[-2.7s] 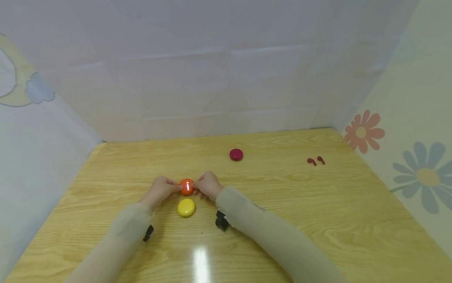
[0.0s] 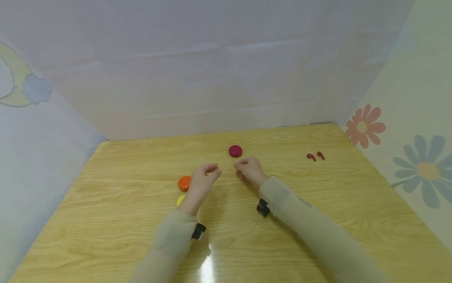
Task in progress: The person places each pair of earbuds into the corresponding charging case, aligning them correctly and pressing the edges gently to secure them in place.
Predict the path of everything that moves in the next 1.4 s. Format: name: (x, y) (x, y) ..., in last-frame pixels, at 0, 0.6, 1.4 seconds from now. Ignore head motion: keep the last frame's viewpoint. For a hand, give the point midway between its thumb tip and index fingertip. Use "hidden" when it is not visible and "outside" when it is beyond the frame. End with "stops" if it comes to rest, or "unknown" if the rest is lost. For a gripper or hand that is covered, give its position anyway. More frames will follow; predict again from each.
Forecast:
left hand: (223, 168) (228, 162) (231, 155)
right hand: (239, 167) (245, 160) (246, 151)

